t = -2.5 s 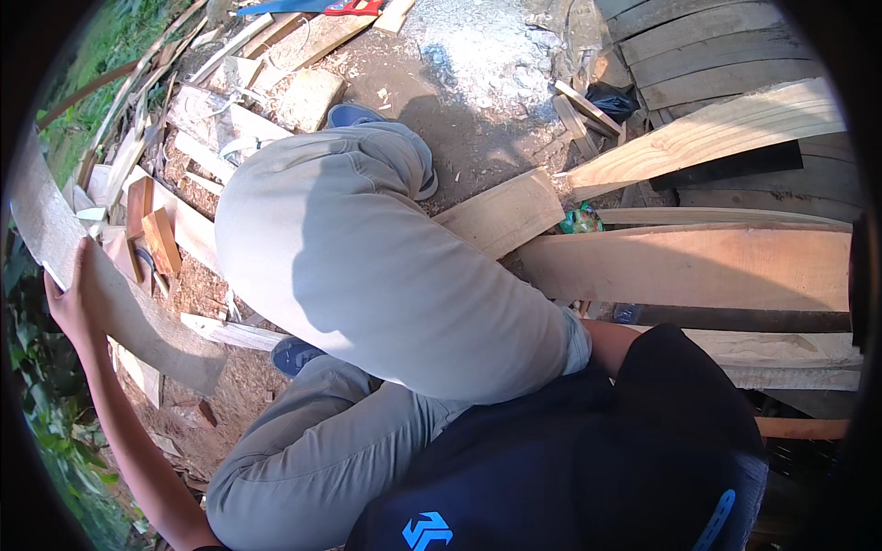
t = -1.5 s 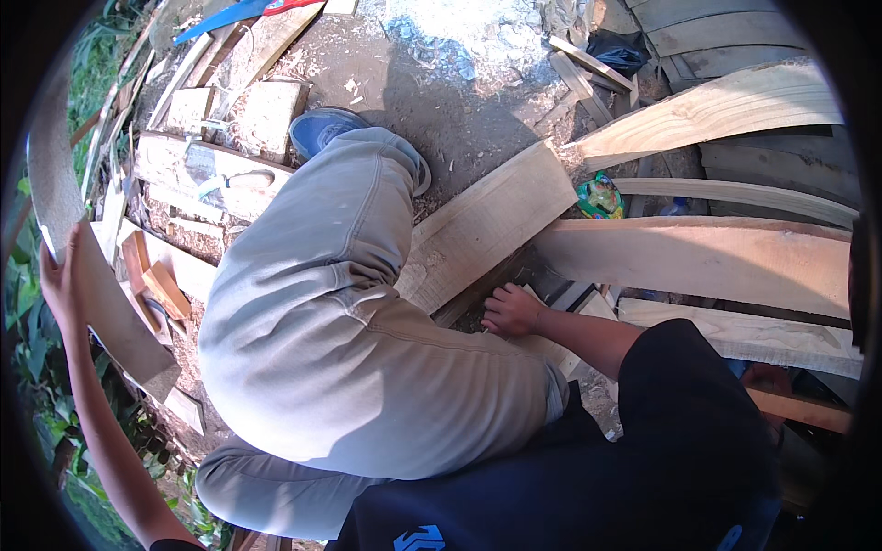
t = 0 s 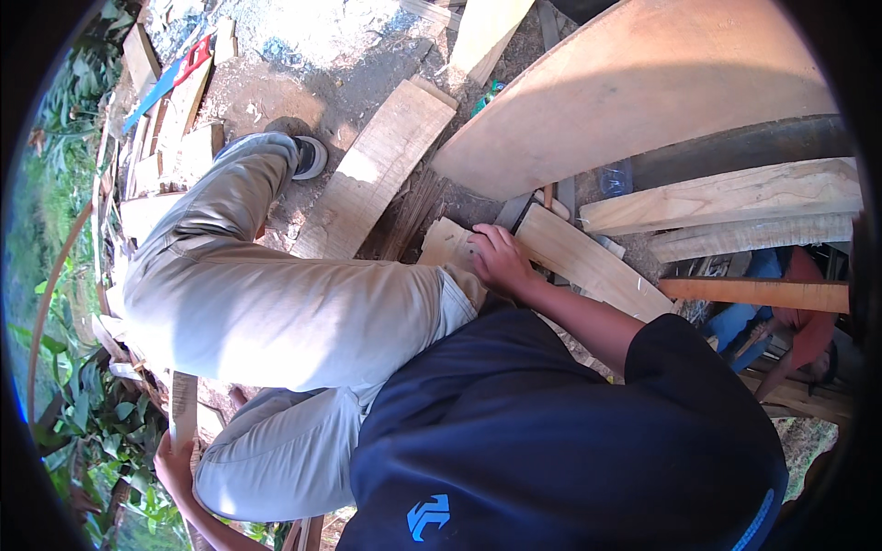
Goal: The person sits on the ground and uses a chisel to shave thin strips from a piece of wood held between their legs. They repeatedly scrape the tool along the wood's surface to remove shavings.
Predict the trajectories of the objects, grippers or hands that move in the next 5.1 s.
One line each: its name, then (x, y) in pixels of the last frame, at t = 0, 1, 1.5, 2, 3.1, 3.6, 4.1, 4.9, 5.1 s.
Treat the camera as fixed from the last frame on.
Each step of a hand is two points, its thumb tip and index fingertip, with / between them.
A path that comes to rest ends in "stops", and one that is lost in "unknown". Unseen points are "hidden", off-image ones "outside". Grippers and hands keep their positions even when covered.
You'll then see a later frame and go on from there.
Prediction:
long narrow wooden plank: (183, 420) (212, 396) (206, 400) (206, 407) (214, 425) (197, 404) (205, 426) (221, 399) (218, 403)
knife with wooden handle: (547, 194) (545, 183) (547, 175) (550, 170) (598, 226) outside hidden (196, 320) (194, 319)
left hand: (190, 447)/(172, 429) (203, 443)/(194, 427) (196, 444)/(187, 431) (199, 441)/(189, 428) (215, 449)/(199, 431) (202, 429)/(184, 412) (210, 437)/(193, 422) (211, 415)/(203, 398) (207, 416)/(199, 398)
right hand: (478, 255)/(474, 239) (538, 192)/(548, 193) (539, 192)/(550, 190) (541, 183)/(552, 180) (586, 243)/(585, 242) outside/(457, 2) unknown

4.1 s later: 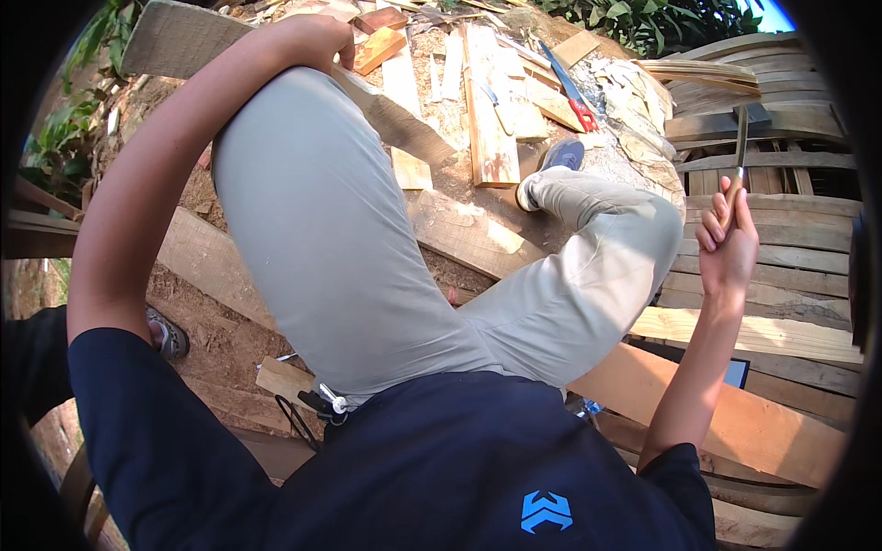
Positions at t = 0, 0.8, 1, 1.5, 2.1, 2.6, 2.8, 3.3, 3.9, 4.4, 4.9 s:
long narrow wooden plank: (338, 83) (354, 116) (347, 110) (417, 116) (445, 170) (412, 189) (394, 193) (384, 198) (394, 197) (392, 202) (404, 203)
knife with wooden handle: (739, 168) (430, 111) (428, 108) (467, 45) (499, 73) (479, 136) (448, 141) (429, 150) (435, 152) (424, 142) (439, 145)
left hand: (320, 83)/(346, 65) (356, 99)/(374, 94) (356, 93)/(374, 88) (430, 89)/(399, 89) (449, 202)/(429, 196) (441, 203)/(414, 196) (423, 206)/(394, 200) (405, 209)/(384, 203) (409, 212)/(397, 195) (404, 211)/(393, 194) (420, 218)/(406, 192)
right hand: (739, 192)/(717, 179) (418, 147)/(428, 124) (412, 144)/(425, 123) (472, 102)/(471, 72) (501, 88)/(497, 99) (491, 134)/(498, 154) (460, 144)/(470, 156) (435, 152)/(450, 159) (442, 156)/(452, 163) (426, 148)/(440, 151) (445, 152)/(454, 155)

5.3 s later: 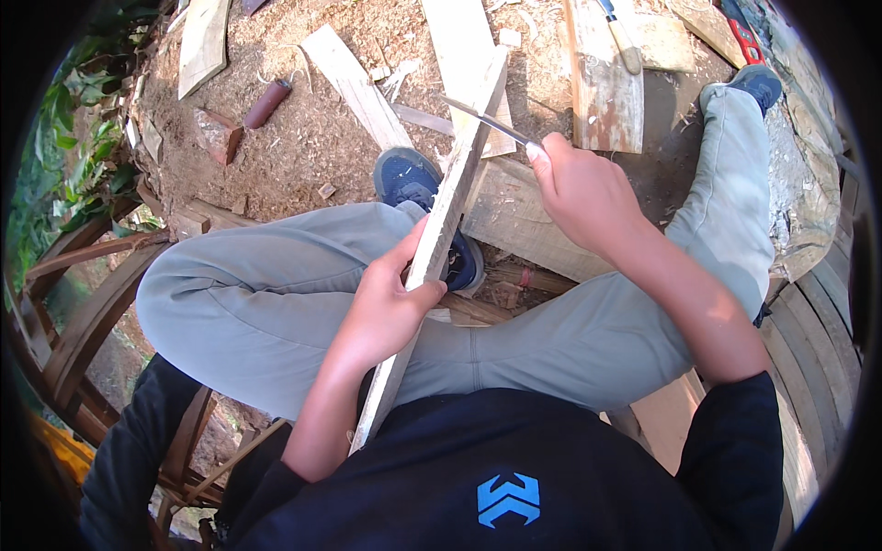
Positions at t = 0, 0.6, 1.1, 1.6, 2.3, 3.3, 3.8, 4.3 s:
long narrow wooden plank: (433, 248) (423, 247) (425, 240) (426, 248) (423, 252) (420, 257) stops
knife with wooden handle: (522, 139) (492, 112) (556, 64) (534, 113) (547, 95) (537, 81) (516, 100) (501, 67)
left hand: (438, 288)/(435, 223) (427, 275)/(429, 223) (429, 280)/(431, 224) (435, 280)/(430, 224) (433, 273)/(425, 219) stops
right hand: (537, 153)/(559, 162) (504, 125)/(526, 126) (569, 64)/(582, 83) (548, 129)/(544, 108) (558, 104)/(548, 98) (552, 103)/(531, 74) (542, 123)/(523, 103) (528, 91)/(512, 80)

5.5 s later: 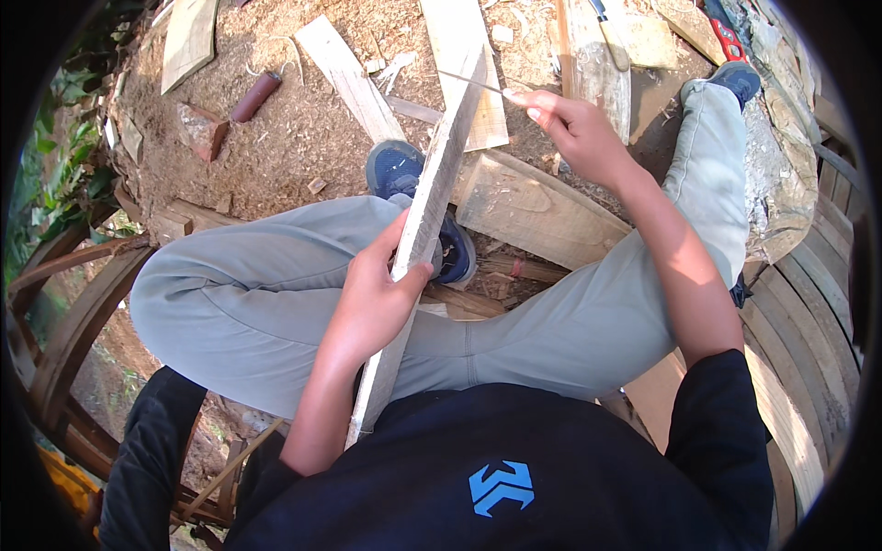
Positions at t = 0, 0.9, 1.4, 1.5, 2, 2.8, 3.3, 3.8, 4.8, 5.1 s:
knife with wooden handle: (504, 92) (511, 79) (505, 67) (506, 92) (519, 53) (541, 57) (527, 56) (509, 84) (504, 70) (510, 55)
right hand: (538, 106)/(516, 93) (535, 100)/(517, 87) (533, 89)/(521, 78) (533, 106)/(517, 93) (539, 71)/(524, 60) (554, 53)/(552, 73) (539, 61)/(533, 71) (518, 86)/(528, 106) (518, 70)/(536, 80) (523, 69)/(538, 79)

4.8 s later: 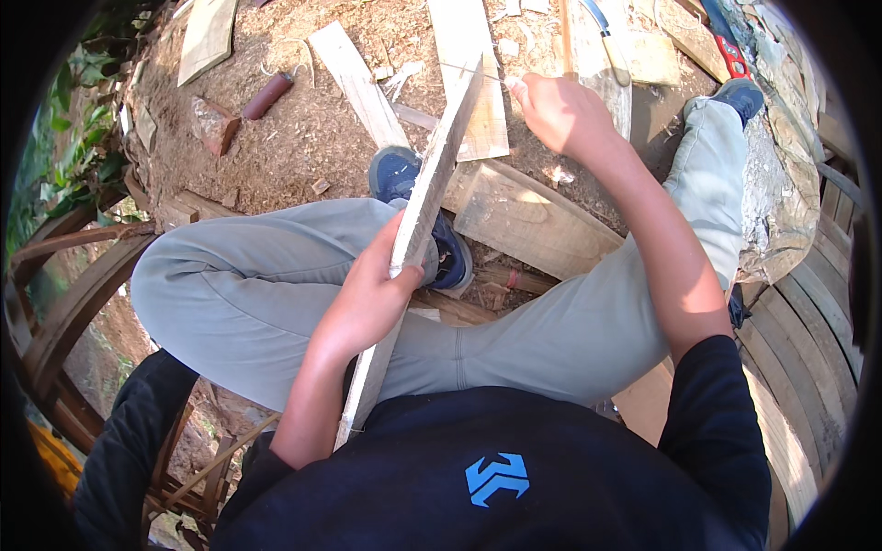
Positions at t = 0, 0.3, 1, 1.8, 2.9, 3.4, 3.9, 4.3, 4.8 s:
knife with wooden handle: (506, 81) (513, 67) (530, 95) (503, 106) (509, 76) (497, 111) (503, 128) (510, 84) (515, 135)
right hand: (519, 81)/(537, 93) (525, 82)/(540, 92) (529, 107)/(538, 128) (511, 112)/(517, 125) (519, 83)/(527, 97) (502, 124)/(524, 130) (510, 131)/(532, 138) (513, 98)/(537, 101) (522, 142)/(551, 155)

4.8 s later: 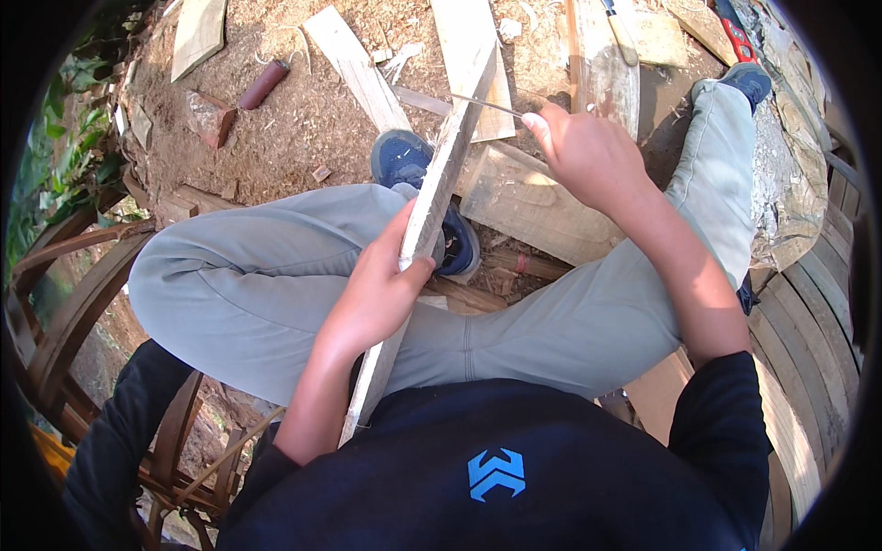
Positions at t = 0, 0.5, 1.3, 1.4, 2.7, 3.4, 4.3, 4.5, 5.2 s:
knife with wooden handle: (521, 116) (479, 98) (521, 51) (519, 52) (533, 103) (512, 77) (537, 92) (530, 75) (541, 96)
right hand: (529, 123)/(559, 136) (484, 110)/(514, 112) (524, 59)/(545, 70) (529, 57)/(549, 70) (544, 110)/(573, 128) (520, 84)/(543, 90) (546, 96)/(564, 110) (538, 86)/(559, 99) (546, 100)/(574, 123)

